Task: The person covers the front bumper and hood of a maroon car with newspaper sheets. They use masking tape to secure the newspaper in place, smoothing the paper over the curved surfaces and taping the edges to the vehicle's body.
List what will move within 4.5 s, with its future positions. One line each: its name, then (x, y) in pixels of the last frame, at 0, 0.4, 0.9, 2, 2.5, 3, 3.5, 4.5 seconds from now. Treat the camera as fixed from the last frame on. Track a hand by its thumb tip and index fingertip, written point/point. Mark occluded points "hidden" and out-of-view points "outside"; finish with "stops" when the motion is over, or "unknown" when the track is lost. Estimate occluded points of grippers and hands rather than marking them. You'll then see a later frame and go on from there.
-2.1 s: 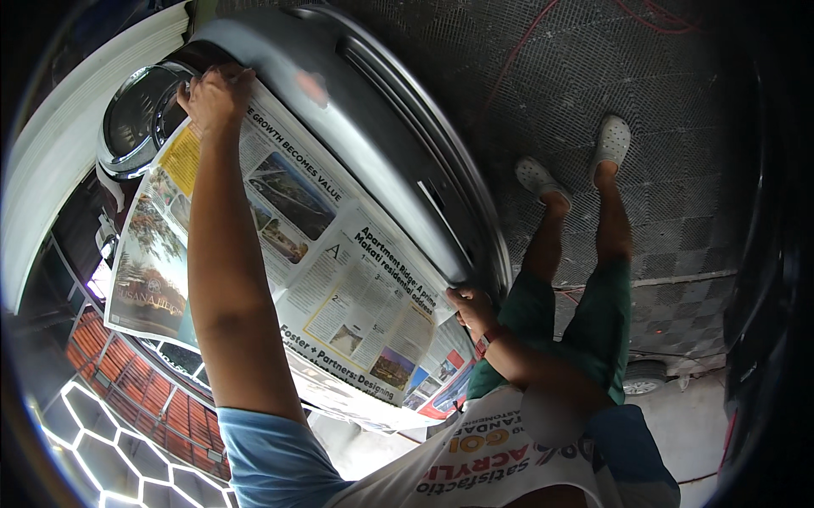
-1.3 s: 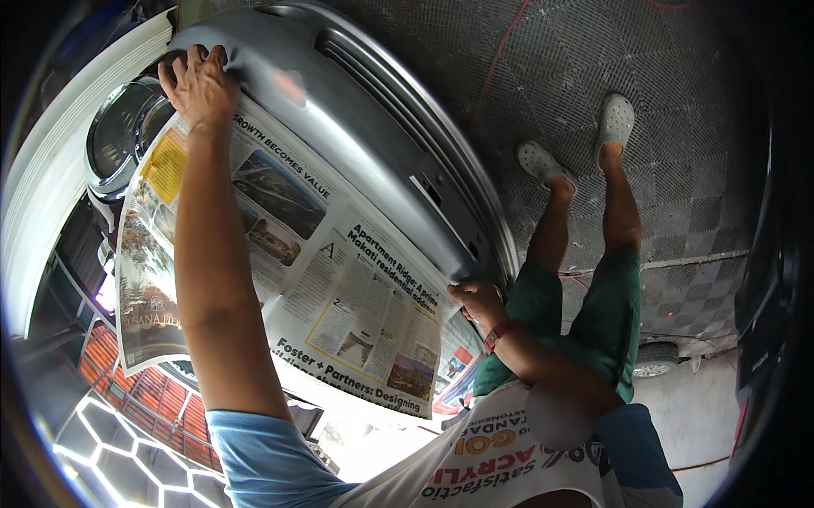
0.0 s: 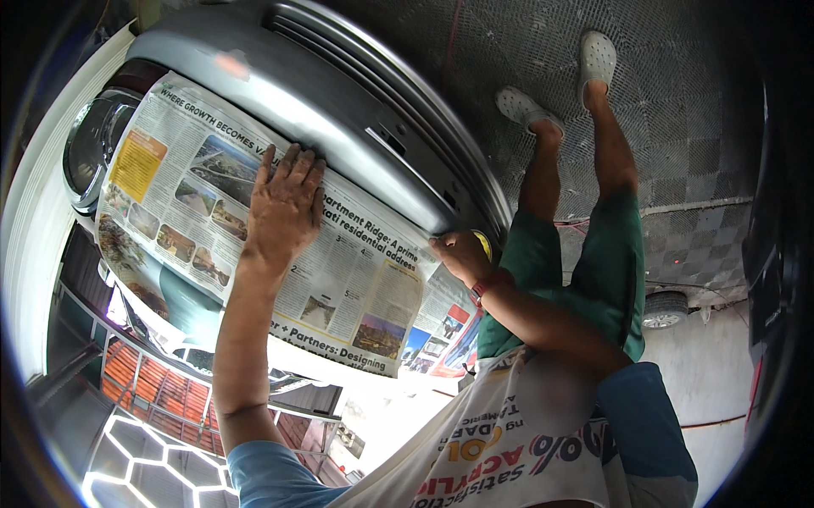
roll of masking tape: (481, 244) (479, 244) (475, 244) (547, 222) (580, 194) (700, 166) (695, 129) (47, 230)
left hand: (317, 185)/(317, 157) (358, 218)/(353, 180) (408, 261)/(404, 223) (384, 217)/(370, 186) (429, 261)/(414, 225) (328, 147)/(314, 125) (231, 80)/(224, 65) (75, 258)/(80, 266)
right hand: (429, 239)/(438, 246) (427, 241)/(436, 252) (420, 239)/(433, 254) (499, 216)/(506, 238) (535, 197)/(540, 205) (662, 149)/(656, 163) (646, 96)/(644, 123) (42, 225)/(75, 190)

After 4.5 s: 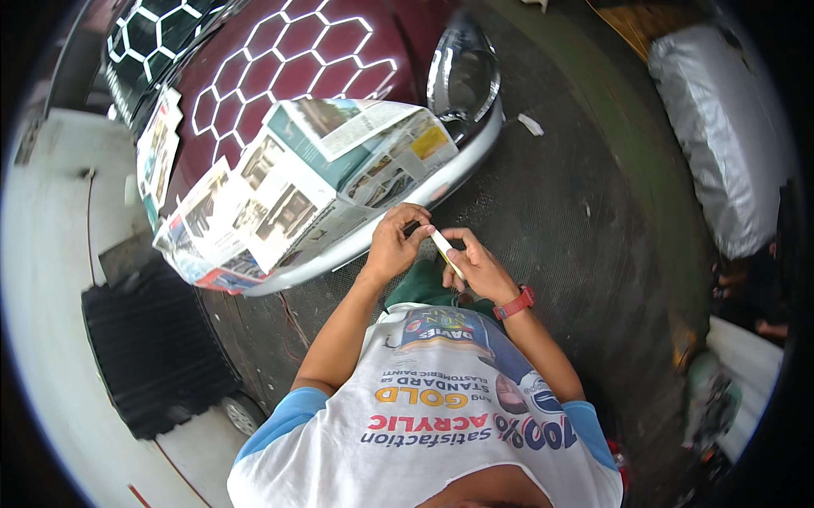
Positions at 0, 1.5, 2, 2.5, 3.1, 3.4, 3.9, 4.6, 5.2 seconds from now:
newspaper sheet with teal and yellow panels: (333, 193) (323, 172) (311, 157) (311, 147) (336, 142) (320, 162) stops
roll of masking tape: (446, 253) (453, 243) (439, 239) (443, 190) (512, 192) (477, 158) (486, 150) (554, 192) (385, 194)
left hand: (429, 230)/(425, 226) (286, 88)/(263, 77) (363, 120)/(360, 101) (382, 73)/(383, 38) (377, 40)/(357, 23) (473, 155)/(468, 153) (355, 50)/(341, 49) (412, 34)/(393, 28) (368, 184)/(360, 188)
right hand: (449, 252)/(444, 239) (443, 241)/(447, 247) (431, 233)/(436, 236) (435, 188)/(437, 185) (503, 190)/(504, 180) (477, 171)/(484, 131) (472, 162)/(476, 162) (551, 197)/(552, 182) (390, 203)/(393, 202)

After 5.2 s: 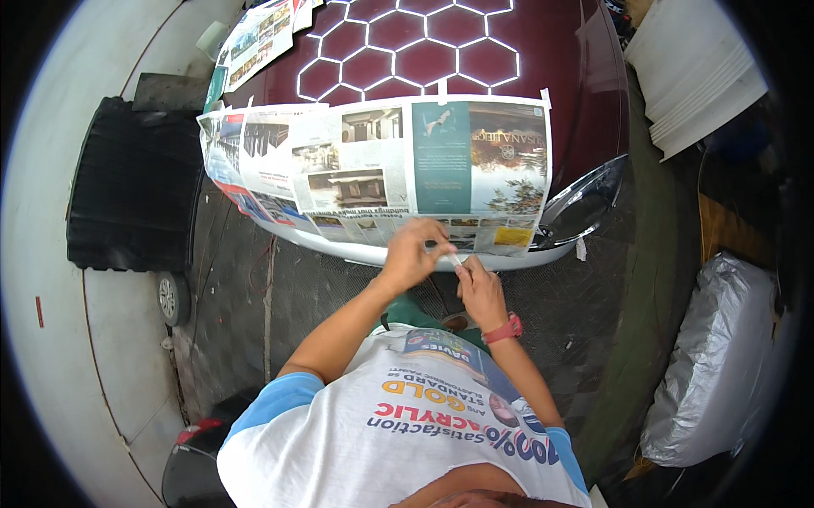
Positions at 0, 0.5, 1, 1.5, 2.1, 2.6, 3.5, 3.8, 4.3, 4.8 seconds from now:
newspaper sheet with teal and yellow panels: (413, 188) (413, 188) (422, 186) (401, 200) stops
roll of masking tape: (457, 263) (454, 309) (429, 312) (387, 375) (316, 325) (331, 262) (346, 242) (334, 250) (311, 310) (268, 288)
left hand: (451, 246)/(442, 244) (302, 120)/(293, 108) (326, 107)/(324, 85) (325, 84)/(304, 65) (316, 318)/(317, 315) (307, 187)/(302, 180) (325, 234)/(345, 241) (331, 231)/(350, 239) (328, 231)/(346, 237) (265, 283)/(271, 282)
right hand: (454, 271)/(456, 270) (450, 303)/(448, 309) (425, 307)/(425, 314) (385, 368)/(384, 370) (303, 330)/(332, 319) (331, 257)/(329, 260) (347, 239)/(348, 239) (341, 249)/(334, 244) (316, 304)/(314, 302) (262, 290)/(285, 285)

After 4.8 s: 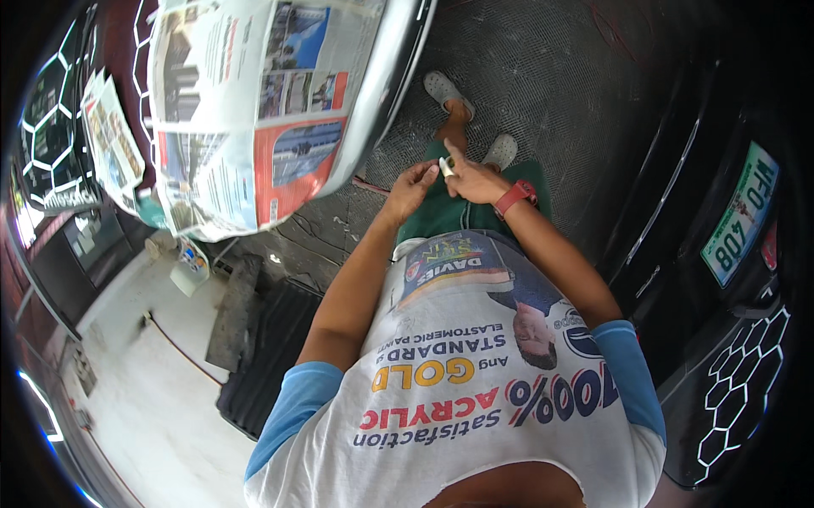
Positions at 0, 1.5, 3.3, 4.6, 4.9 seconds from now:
roll of masking tape: (448, 166) (408, 189) (294, 49) hidden hidden
newspaper sheet with Lifestyle pages: (117, 137) (117, 137) (121, 102) (366, 222) (406, 191)
left hand: (437, 167)/(439, 163) (354, 202)/(357, 196) (131, 144)/(126, 143) (425, 229)/(401, 194) (497, 226)/(511, 203)
right hand: (449, 176)/(448, 139) (399, 188)/(399, 169) (284, 73)/(273, 37) (393, 90)/(363, 130) (422, 113)/(424, 119)

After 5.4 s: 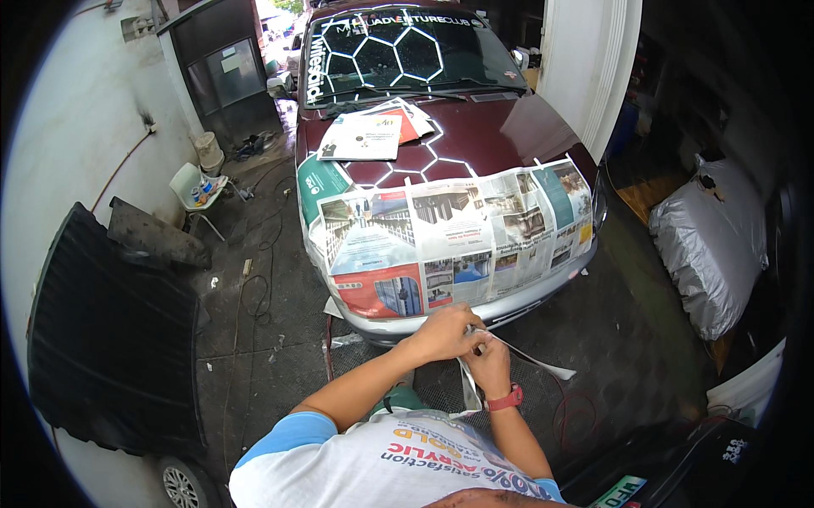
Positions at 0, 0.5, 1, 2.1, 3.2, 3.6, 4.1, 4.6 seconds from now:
roll of masking tape: hidden hidden hidden hidden (610, 373) (654, 327) (660, 282) (687, 266)
newspaper sheet with Lifestyle pages: (490, 356) (487, 347) (469, 316) (494, 306) (582, 331) (631, 312) (626, 292) (650, 281)
left hand: (486, 337)/(479, 326) (453, 291)/(454, 300) (432, 289)/(429, 276) (409, 231)/(412, 224) (522, 391)/(553, 368) (585, 318)/(585, 321) (626, 294)/(625, 287) (618, 244)/(616, 244)
right hand: (459, 347)/(471, 345) (553, 333)/(538, 315) (530, 332)/(532, 331) (603, 324)/(591, 330) (632, 370)/(630, 362) (676, 320)/(666, 325) (648, 294)/(650, 289) (676, 271)/(678, 269)

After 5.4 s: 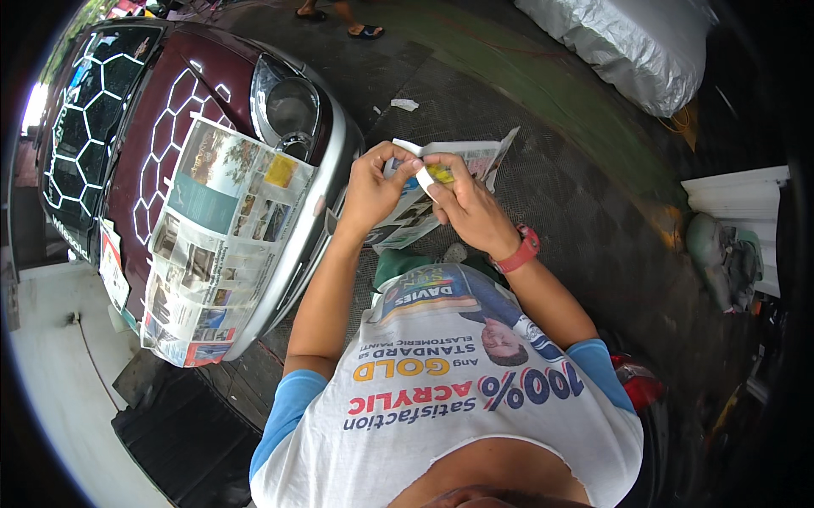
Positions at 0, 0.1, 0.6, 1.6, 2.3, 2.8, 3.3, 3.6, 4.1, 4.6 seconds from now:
roll of masking tape: (432, 178) (440, 175) (427, 147) (498, 127) (444, 135) (455, 121) (469, 102) (481, 87) (526, 51) (512, 46)
newspaper sheet with Lifestyle pages: (426, 197) (435, 200) (424, 200) (378, 175) (333, 174) (432, 157) (437, 143) (436, 156) (430, 130) (429, 131)
left hand: (420, 164)/(415, 158) (418, 167)/(412, 158) (408, 157)/(405, 138) (270, 130)/(278, 143) (185, 150)/(195, 153) (441, 140)/(431, 131) (360, 97)/(339, 72) (438, 107)/(443, 83) (379, 102)/(385, 89) (364, 96)/(372, 85)
right hand: (435, 188)/(438, 156) (440, 177)/(446, 167) (413, 147)/(434, 145) (493, 133)/(485, 107) (435, 133)/(444, 146) (467, 128)/(473, 126) (506, 86)/(522, 88) (469, 110)/(465, 89) (509, 65)/(494, 26) (501, 47)/(509, 49)

